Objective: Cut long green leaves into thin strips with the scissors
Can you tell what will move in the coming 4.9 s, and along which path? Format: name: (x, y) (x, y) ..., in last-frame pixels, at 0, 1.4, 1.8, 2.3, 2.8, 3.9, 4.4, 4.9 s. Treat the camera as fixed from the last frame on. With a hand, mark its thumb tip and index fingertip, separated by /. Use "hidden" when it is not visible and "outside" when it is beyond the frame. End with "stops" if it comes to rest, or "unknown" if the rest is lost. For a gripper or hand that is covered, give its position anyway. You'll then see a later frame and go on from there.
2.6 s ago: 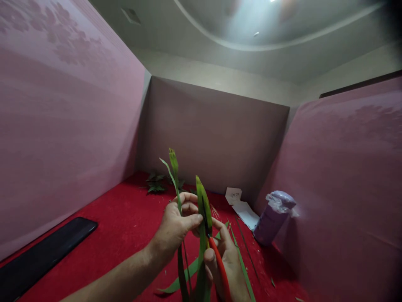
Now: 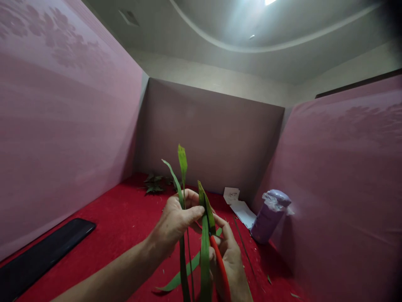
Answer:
red and yellow handled scissors: (212, 237) (209, 237) (209, 237) (209, 236) (210, 233) (219, 238) (240, 225) (247, 225)
long split green leaf with midrib: (200, 247) (194, 252) (194, 252) (193, 253) (190, 253) (173, 236) (165, 227) (165, 227)
green leaf strip with curled tip: (190, 268) (190, 268) (190, 268) (190, 268) (190, 268) (190, 268) (190, 268) (227, 264)
narrow green leaf strip: hidden (209, 296) (209, 295) (208, 296) (208, 297) (205, 264) stops
left hand: (205, 207)/(201, 205) (204, 211)/(198, 217) (203, 212)/(197, 216) (204, 215)/(198, 218) (203, 216)/(197, 218) (162, 188)/(154, 181) (215, 263)/(209, 248) (208, 255)/(211, 249)
right hand: (208, 244)/(208, 217) (201, 243)/(208, 217) (202, 246)/(208, 217) (203, 244)/(207, 218) (202, 233)/(209, 216) (222, 245)/(221, 240) (239, 232)/(242, 223) (247, 229)/(250, 221)

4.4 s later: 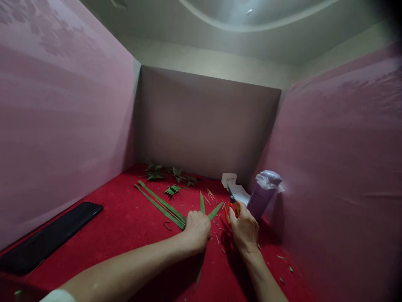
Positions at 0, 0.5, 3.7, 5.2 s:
red and yellow handled scissors: (233, 203) (240, 202) (253, 198) (252, 198)
green leaf strip with curled tip: (213, 215) (213, 226) hidden (235, 230)
right hand: (232, 208)/(236, 201) (238, 205)/(243, 199) (249, 201)/(257, 195) (249, 202)/(256, 195)

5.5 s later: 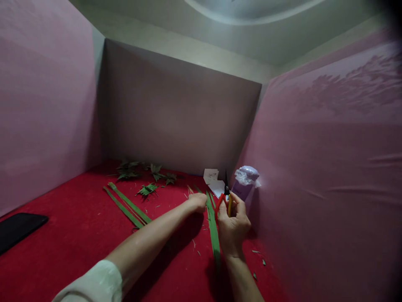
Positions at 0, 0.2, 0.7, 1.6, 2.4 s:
red and yellow handled scissors: (226, 198) (218, 199) (198, 223) (197, 230) hidden
purple bottle with plastic wrap: (244, 185) (244, 185) (244, 185) (232, 193) hidden
left hand: (203, 209)/(203, 204) (191, 198)/(190, 196) (187, 198)/(186, 197) (185, 245)/(191, 233) (200, 247)/(187, 203)
right hand: (224, 200)/(231, 193) (216, 203)/(220, 197) (201, 222)/(203, 225) (237, 175)/(252, 167) (191, 207)/(208, 180)

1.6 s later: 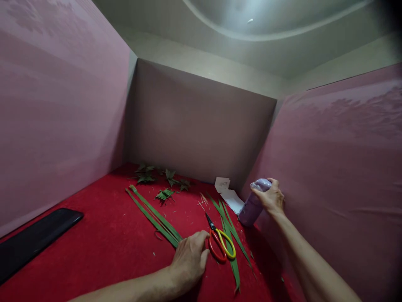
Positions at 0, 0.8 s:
purple bottle with plastic wrap: (254, 204) (246, 258)
left hand: (207, 251)/(211, 240) (230, 253)/(217, 210)
right hand: (253, 186)/(269, 179) (234, 215)/(242, 191)

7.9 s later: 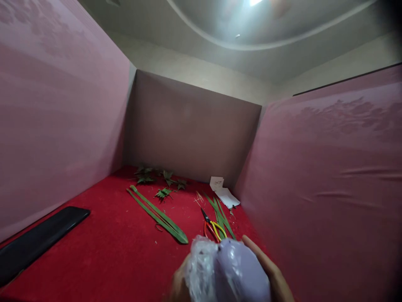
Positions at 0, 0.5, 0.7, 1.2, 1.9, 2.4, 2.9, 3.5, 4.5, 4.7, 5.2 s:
long split green leaf with midrib: (160, 217) (160, 217) (160, 217) (160, 217) (160, 217) (170, 214) (194, 196) (227, 198) (239, 200) (216, 199) (177, 200)
purple bottle with plastic wrap: (232, 273) (243, 216) (252, 196) (251, 195) (244, 200) stops
left hand: (212, 285)/(218, 259) (231, 258)/(220, 211) (196, 214)/(191, 198) (185, 214)/(183, 200) (168, 201)/(166, 195) (167, 189)/(167, 183) (158, 227)/(160, 224) (175, 220)/(176, 221) (227, 266)/(237, 269) (209, 231)/(213, 224) (185, 209)/(185, 211)
right hand: (240, 260)/(231, 239) (225, 243)/(233, 235) (239, 211)/(250, 207) (237, 204)/(249, 208) (207, 217)/(207, 217) (185, 233)/(188, 234) (203, 212)/(205, 215) (229, 205)/(233, 205) (235, 204)/(239, 205) (213, 209)/(214, 209) (183, 216)/(184, 218)

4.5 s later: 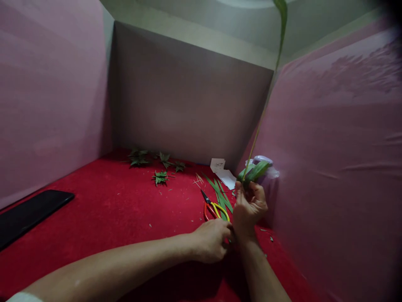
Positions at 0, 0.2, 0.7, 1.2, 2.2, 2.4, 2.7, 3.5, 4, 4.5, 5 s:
long split green leaf with midrib: (250, 172) (216, 172) (169, 178) (183, 184) (193, 186) stops
woven green leaf figure: (161, 178) (161, 178) (161, 178) (161, 178) (161, 178) (161, 178) (161, 179) (160, 181) (164, 180) (164, 179) (173, 168)
left hand: (227, 249)/(238, 251) (207, 213)/(212, 206) (178, 190)/(179, 193) (190, 206)/(185, 213) (155, 168)/(157, 168) (150, 170)/(153, 170) (174, 175)/(173, 175) (153, 178)/(158, 179) (159, 186)/(159, 189) (157, 186)/(158, 189) (162, 180)/(161, 180)
right hand: (238, 183)/(242, 185) (212, 189)/(213, 190) (176, 198)/(178, 200) (188, 199)/(190, 207) (190, 199)/(198, 211) stops

